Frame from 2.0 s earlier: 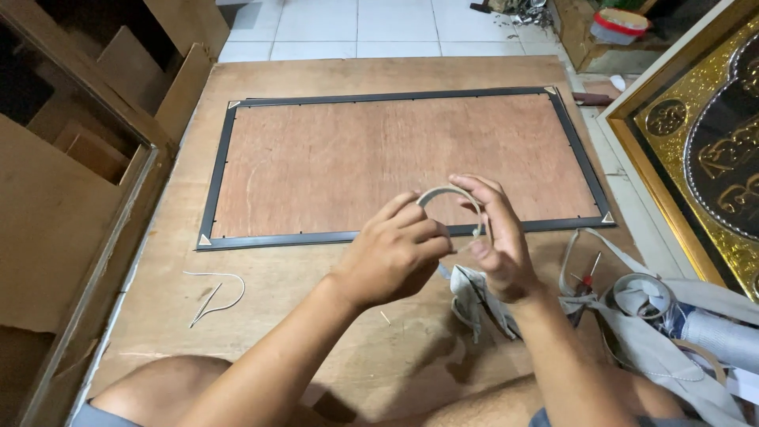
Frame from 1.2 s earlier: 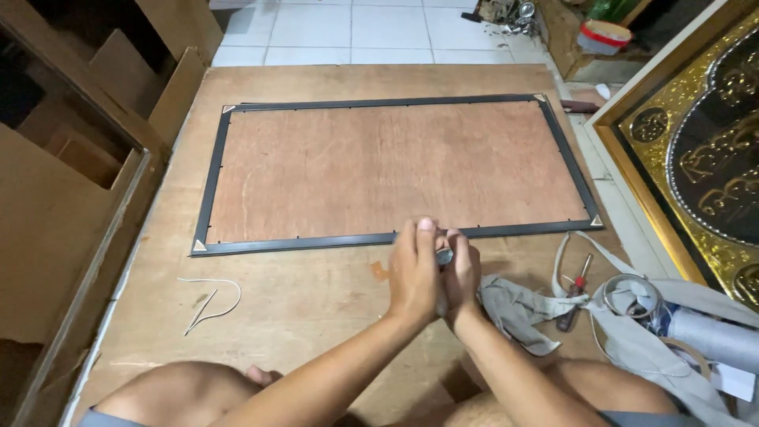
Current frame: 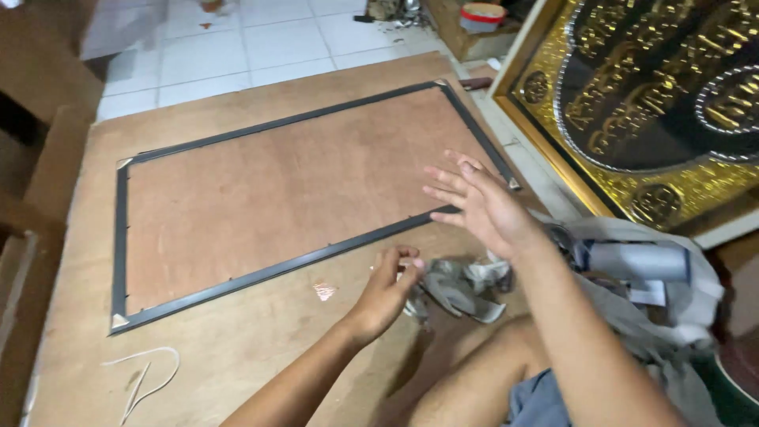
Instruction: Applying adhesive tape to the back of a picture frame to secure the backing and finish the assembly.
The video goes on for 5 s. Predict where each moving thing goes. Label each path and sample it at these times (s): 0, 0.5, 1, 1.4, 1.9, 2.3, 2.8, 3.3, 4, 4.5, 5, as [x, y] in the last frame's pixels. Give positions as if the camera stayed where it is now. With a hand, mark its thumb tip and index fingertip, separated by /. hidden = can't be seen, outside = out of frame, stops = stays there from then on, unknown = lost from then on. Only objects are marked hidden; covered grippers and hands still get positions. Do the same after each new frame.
brown packing tape roll: [555, 243] [568, 248] [560, 248] [388, 229] [305, 264] [318, 268] [310, 265] [319, 214] [304, 208] [322, 202] [326, 202]
black picture frame with plywood backing: [302, 196] [302, 196] [302, 196] [302, 196] [302, 196] [301, 178] [305, 193] stops
left hand: [420, 262]/[416, 254] [599, 282]/[590, 273] [557, 252]/[558, 235] [391, 261]/[375, 211] [292, 255]/[295, 250] [308, 260]/[300, 259] [299, 249]/[294, 264] [323, 229]/[328, 215] [314, 211]/[317, 200] [323, 215]/[310, 209] [324, 222]/[330, 190]
right hand: [466, 167]/[451, 157] [603, 283]/[599, 280] [621, 280]/[619, 261] [437, 262]/[432, 242] [349, 261]/[337, 245] [348, 267]/[333, 244] [336, 270]/[335, 255] [316, 210]/[317, 187] [315, 219]/[311, 184] [332, 180]/[327, 198] [330, 179]/[319, 196]

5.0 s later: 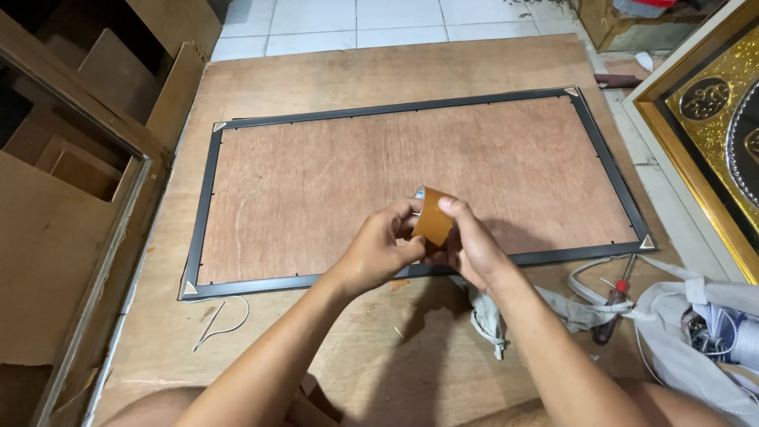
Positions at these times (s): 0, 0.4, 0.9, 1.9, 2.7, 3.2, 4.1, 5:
brown packing tape roll: [433, 217] [413, 208] [434, 210] [439, 214] [447, 208] [448, 210] [435, 210] [444, 208]
left hand: [429, 248]/[444, 212] [414, 227]/[423, 197] [432, 240]/[440, 224] [435, 241]/[451, 224] [441, 236]/[458, 199] [432, 246]/[461, 203] [427, 236]/[454, 205] [429, 239]/[451, 231]
right hand: [443, 194]/[422, 202] [424, 222]/[428, 176] [459, 189]/[429, 210] [463, 187]/[433, 205] [468, 177]/[439, 196] [480, 172]/[439, 198] [454, 186]/[429, 195] [474, 176]/[426, 203]

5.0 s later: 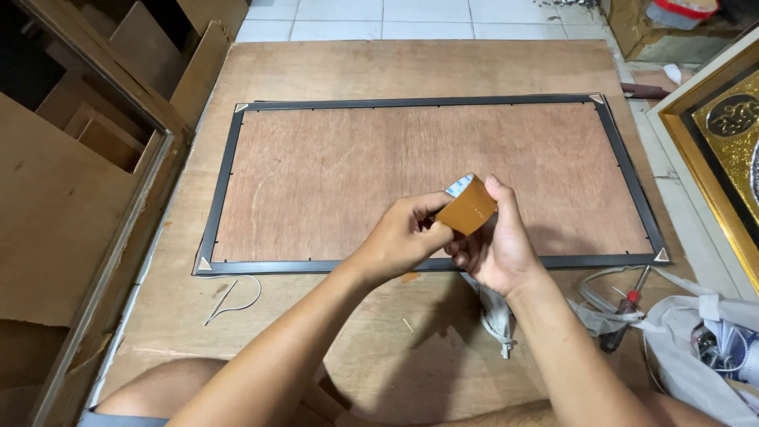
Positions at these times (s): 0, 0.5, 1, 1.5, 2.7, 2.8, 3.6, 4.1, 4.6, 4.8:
brown packing tape roll: [466, 205] [465, 205] [472, 206] [471, 210] [460, 258] [461, 257] [463, 255] [415, 244] [413, 248] [412, 255]
left hand: [450, 235]/[475, 229] [449, 227]/[458, 233] [447, 232]/[479, 216] [450, 223]/[460, 228] [449, 252]/[477, 233] [450, 251]/[477, 233] [456, 248]/[482, 225] [421, 227]/[438, 223] [428, 233]/[436, 233] [427, 239]/[432, 241]
right hand: [498, 176]/[445, 200] [502, 175]/[452, 199] [499, 179]/[453, 210] [498, 178]/[454, 205] [501, 252]/[500, 227] [503, 249]/[501, 227] [518, 250]/[508, 236] [450, 228]/[460, 185] [447, 235]/[458, 198] [450, 240]/[445, 194]

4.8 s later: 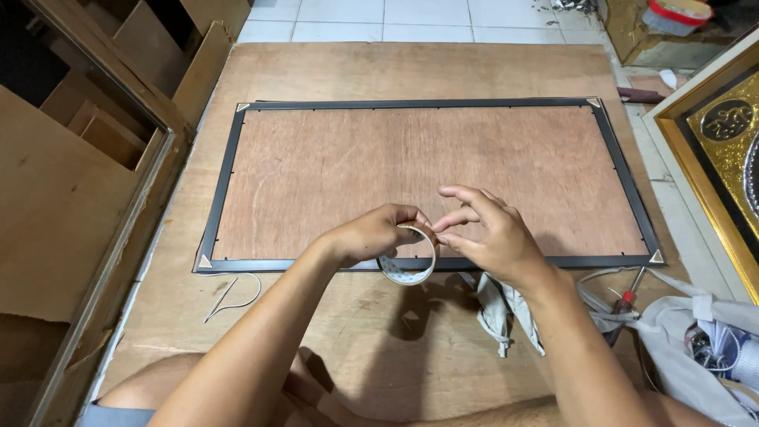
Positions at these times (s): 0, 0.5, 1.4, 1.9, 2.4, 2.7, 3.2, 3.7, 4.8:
brown packing tape roll: [408, 253] [415, 263] [413, 241] [438, 218] [419, 242] [428, 243] [421, 219] stops
left hand: [423, 237]/[428, 239] [431, 246]/[435, 249] [424, 230]/[428, 229] [436, 222]/[422, 194] [426, 264]/[407, 241] [451, 264]/[422, 240] [428, 216]/[405, 212] [426, 204]/[406, 199] [425, 204]/[405, 200]
right hand: [446, 238]/[440, 192] [448, 249]/[451, 221] [451, 231]/[447, 209] [458, 216]/[457, 213] [467, 140]/[460, 135] [455, 19]/[454, 25] [410, 80]/[415, 84] [406, 91]/[412, 93] [403, 94]/[410, 86]

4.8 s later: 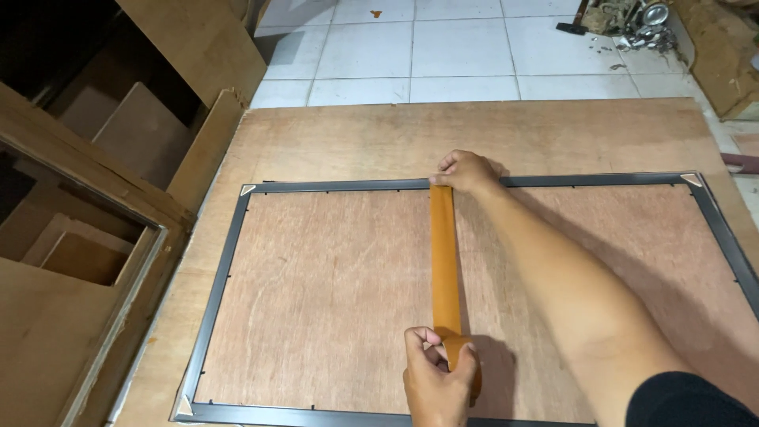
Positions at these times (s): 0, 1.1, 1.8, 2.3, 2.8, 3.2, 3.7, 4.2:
brown packing tape roll: [460, 365] [444, 359] [459, 399] outside outside outside outside outside
left hand: [464, 350]/[438, 343] [452, 353]/[454, 365] outside/[460, 406] outside outside outside/[418, 414] [450, 417]/[417, 417] [457, 426]/[421, 424]
right hand: [432, 181]/[441, 170] outside/[497, 368] outside/[485, 371] outside/[485, 373] outside/[484, 374] outside/[484, 377] outside/[545, 426] outside

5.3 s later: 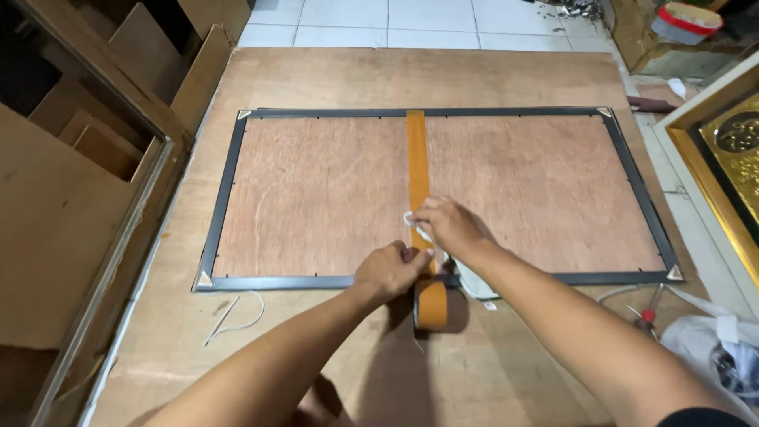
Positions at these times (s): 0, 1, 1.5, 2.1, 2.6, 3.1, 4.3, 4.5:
brown packing tape roll: [432, 305] [432, 305] [432, 305] [432, 305] [432, 305] [432, 305] [442, 322] [437, 314]
light grey cloth rag: [460, 263] [442, 195] [445, 163] [430, 161] [430, 149] [447, 196] [496, 280] [563, 313]
left hand: [430, 255]/[406, 267] [419, 229]/[424, 204] [421, 224]/[424, 196] [421, 227]/[425, 202] [421, 224]/[424, 198] [419, 229]/[407, 196] [453, 344]/[422, 309] [448, 321]/[416, 284]
right hand: [421, 224]/[414, 224] [426, 157]/[427, 162] [427, 114]/[421, 115] [419, 116]/[422, 118] [421, 102]/[415, 103] [428, 170]/[429, 177] [462, 289]/[458, 288] [510, 307]/[522, 307]

